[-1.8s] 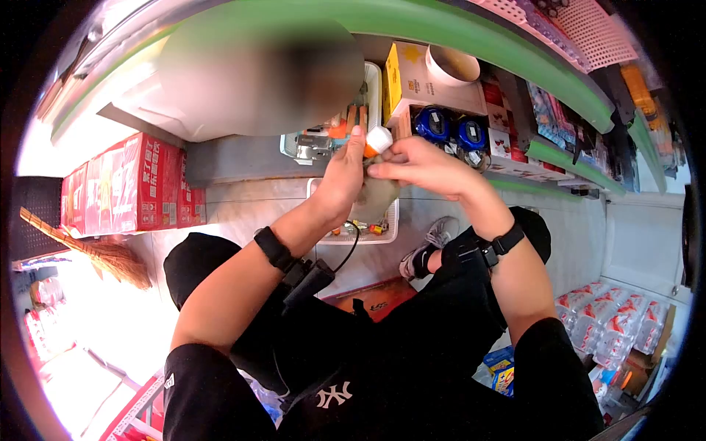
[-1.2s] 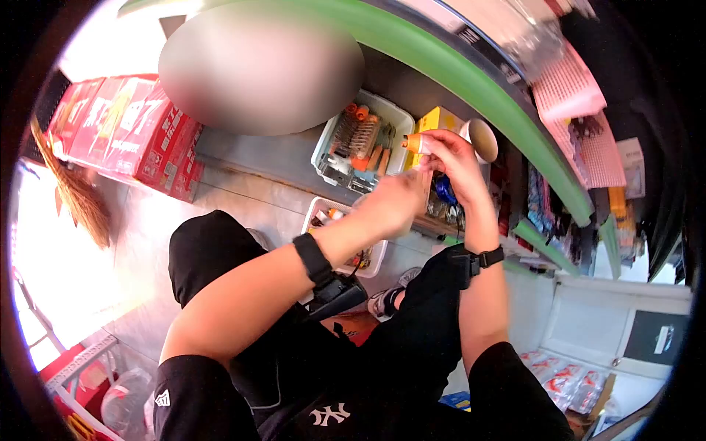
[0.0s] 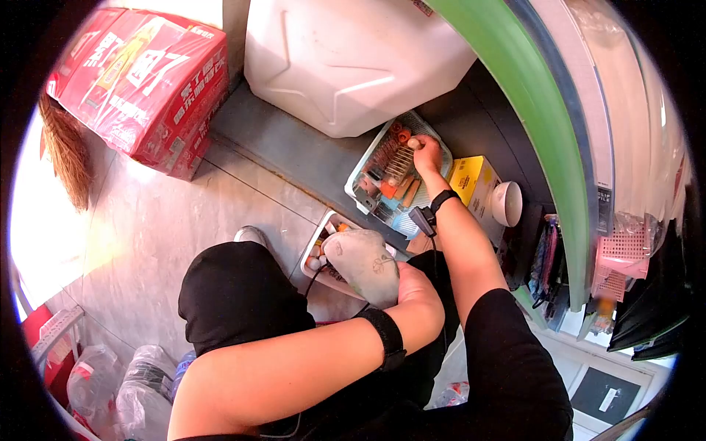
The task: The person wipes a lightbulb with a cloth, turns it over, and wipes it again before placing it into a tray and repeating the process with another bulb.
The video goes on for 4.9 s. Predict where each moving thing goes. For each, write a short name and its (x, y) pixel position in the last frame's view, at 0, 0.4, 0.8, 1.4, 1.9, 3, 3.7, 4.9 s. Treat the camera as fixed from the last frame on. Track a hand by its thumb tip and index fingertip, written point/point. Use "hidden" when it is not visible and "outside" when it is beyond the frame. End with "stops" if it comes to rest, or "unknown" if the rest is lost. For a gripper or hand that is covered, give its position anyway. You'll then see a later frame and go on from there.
pale patterned cleaning cloth: (363, 263) (371, 255) (489, 251) (519, 316) (536, 334) (550, 313) (534, 307) (492, 298)
left hand: (398, 309)/(397, 293) (429, 291)/(427, 283) (525, 225)/(523, 199) (477, 258)/(461, 266) (351, 253)/(345, 244) (340, 243)/(350, 238) (343, 249)/(344, 245) (494, 289)/(483, 295)
right hand: (414, 145)/(417, 138) (433, 145)/(429, 141) (501, 249)/(480, 229) (541, 309)/(531, 290) (558, 320)/(560, 306) (563, 315)/(563, 304) (535, 311)/(533, 300) (486, 304)/(487, 292)

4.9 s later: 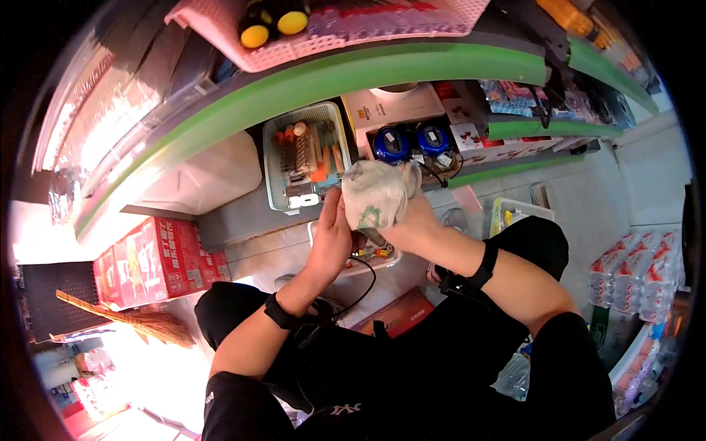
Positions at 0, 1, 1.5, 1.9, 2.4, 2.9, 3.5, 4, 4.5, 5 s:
pale patterned cleaning cloth: (377, 194) (369, 179) (382, 177) (384, 171) (380, 181) (373, 181) (371, 177) (380, 177) (384, 170) (385, 164)
left hand: (344, 192)/(358, 202) (332, 188)/(359, 197) (326, 182)/(360, 213) (342, 198)/(357, 230) (359, 213)/(358, 227) (343, 189)/(360, 226) (334, 185)/(361, 222) (332, 185)/(356, 222) (334, 187)/(357, 226) (330, 186)/(358, 220)
right hand: (369, 208)/(361, 196) (353, 202)/(346, 180) (361, 193)/(351, 174) (368, 189)/(360, 172) (362, 201)/(355, 174) (361, 201)/(351, 178) (360, 199)/(350, 173) (360, 202)/(349, 173) (369, 186)/(361, 160) (378, 181)/(371, 160)

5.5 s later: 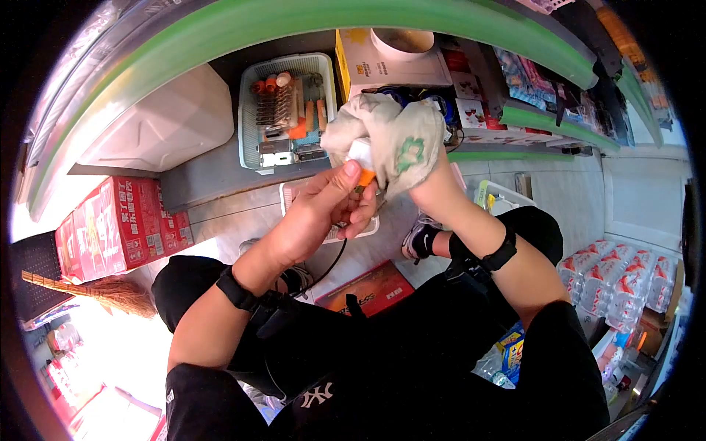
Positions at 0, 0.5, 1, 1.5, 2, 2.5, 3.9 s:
white and orange lightbulb: (362, 163) (349, 156) (354, 156) (349, 156) (370, 163) (352, 160) (356, 148)
pale patterned cleaning cloth: (392, 137) (383, 150) (383, 142) (391, 137) (399, 133) (386, 146) (398, 150)
left hand: (348, 156)/(370, 196) (347, 160)/(365, 203) (338, 144)/(373, 189) (320, 142)/(350, 198) (344, 154)/(367, 206) (346, 151)/(365, 167) (335, 146)/(368, 159)
right hand: (376, 160)/(377, 127) (370, 168)/(371, 127) (355, 165)/(347, 133) (362, 154)/(354, 123) (391, 135)/(386, 112) (371, 153)/(364, 126) (391, 136)/(373, 116)

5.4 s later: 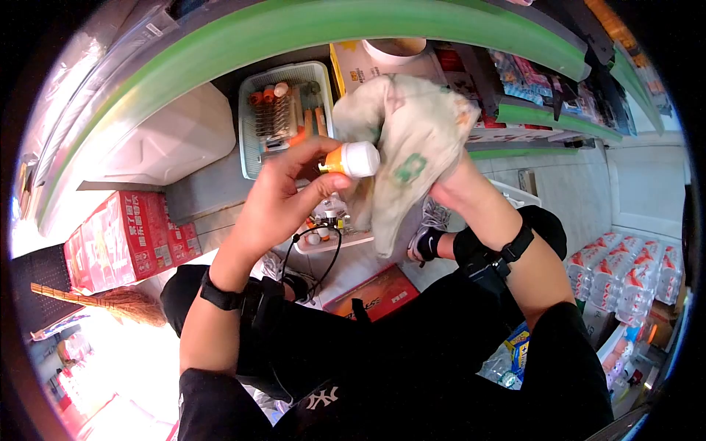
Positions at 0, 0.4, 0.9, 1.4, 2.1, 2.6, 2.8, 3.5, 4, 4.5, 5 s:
white and orange lightbulb: (352, 160) (320, 150) (328, 157) (335, 152) (339, 150) (338, 145) (335, 146) (336, 146) (337, 146) (340, 145) (346, 152)
pale patterned cleaning cloth: (406, 138) (371, 174) (374, 162) (382, 160) (376, 153) (378, 152) (376, 154) (378, 154) (378, 155) (384, 151) (385, 149)
left hand: (351, 182)/(343, 157) (328, 162)/(313, 135) (343, 175)/(321, 143) (353, 178)/(331, 149) (334, 163)/(332, 150) (322, 153)/(327, 139) (344, 168)/(330, 142) (344, 160)/(337, 142) (326, 154)/(334, 141) (322, 148)/(344, 143) (324, 149)/(353, 150)
right hand: (407, 123)/(386, 108) (358, 186)/(357, 165) (362, 167)/(343, 143) (376, 156)/(361, 131) (376, 159)/(358, 138) (368, 160)/(354, 127) (364, 167)/(352, 132) (364, 166)/(352, 134) (365, 155)/(354, 131) (374, 142)/(361, 126) (377, 142)/(363, 133)

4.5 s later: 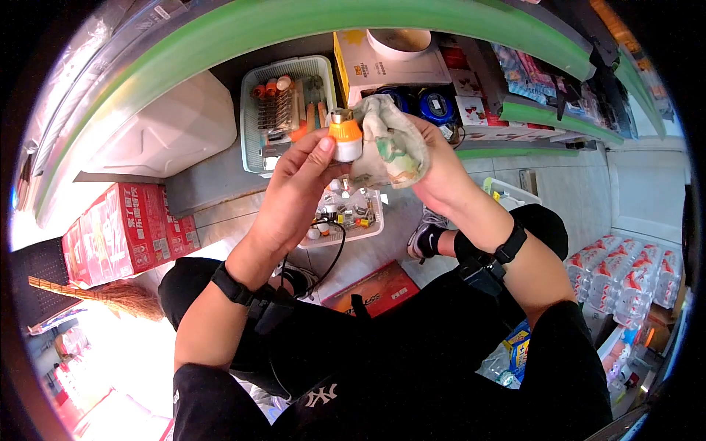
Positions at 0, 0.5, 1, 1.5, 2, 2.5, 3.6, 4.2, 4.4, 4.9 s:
white and orange lightbulb: (345, 136) (351, 143) (335, 146) (338, 139) (332, 140) (341, 154) (330, 118) (278, 102) (274, 99) (269, 103)
pale patterned cleaning cloth: (389, 143) (391, 141) (377, 154) (386, 136) (385, 142) (367, 155) (345, 186) (244, 219) (260, 250) (271, 245)
left hand: (327, 138)/(349, 134) (329, 139)/(357, 142) (350, 158)/(335, 134) (325, 137)/(330, 142) (315, 131)/(337, 131) (351, 158)/(359, 149) (306, 143)/(355, 140) (288, 230)/(287, 222) (292, 248)/(296, 229) (297, 257)/(302, 237)
right hand: (380, 134)/(366, 117) (382, 133)/(368, 124) (365, 151)/(360, 121) (386, 119)/(383, 106) (406, 99)/(384, 104) (369, 137)/(357, 117) (314, 132)/(323, 111) (265, 116)/(265, 102) (267, 106)/(259, 96) (263, 108)/(253, 102)

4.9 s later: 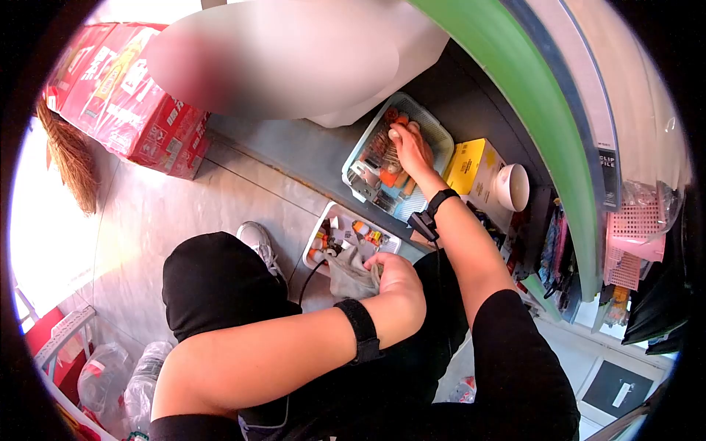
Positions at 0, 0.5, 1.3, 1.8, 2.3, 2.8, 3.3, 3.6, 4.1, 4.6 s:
pale patterned cleaning cloth: (352, 273) (412, 276) (506, 277) (492, 298) (492, 282) (505, 293) (510, 273) (495, 269) (511, 273) (478, 297)
left hand: (388, 306)/(390, 288) (416, 284)/(414, 275) (444, 288)/(451, 255) (486, 289)/(473, 280) (483, 231)/(486, 227) (503, 213)/(502, 213) (522, 225)/(521, 211) (510, 225)/(515, 212) (516, 220)/(514, 209) (476, 262)/(462, 253)
right hand: (398, 139)/(395, 125) (422, 157)/(413, 157) (548, 291)/(529, 286) (522, 287)/(508, 284) (519, 284)/(506, 281) (561, 308)/(544, 298) (529, 294)/(519, 275) (502, 289)/(507, 274) (535, 289)/(527, 279) (520, 283)/(493, 276)

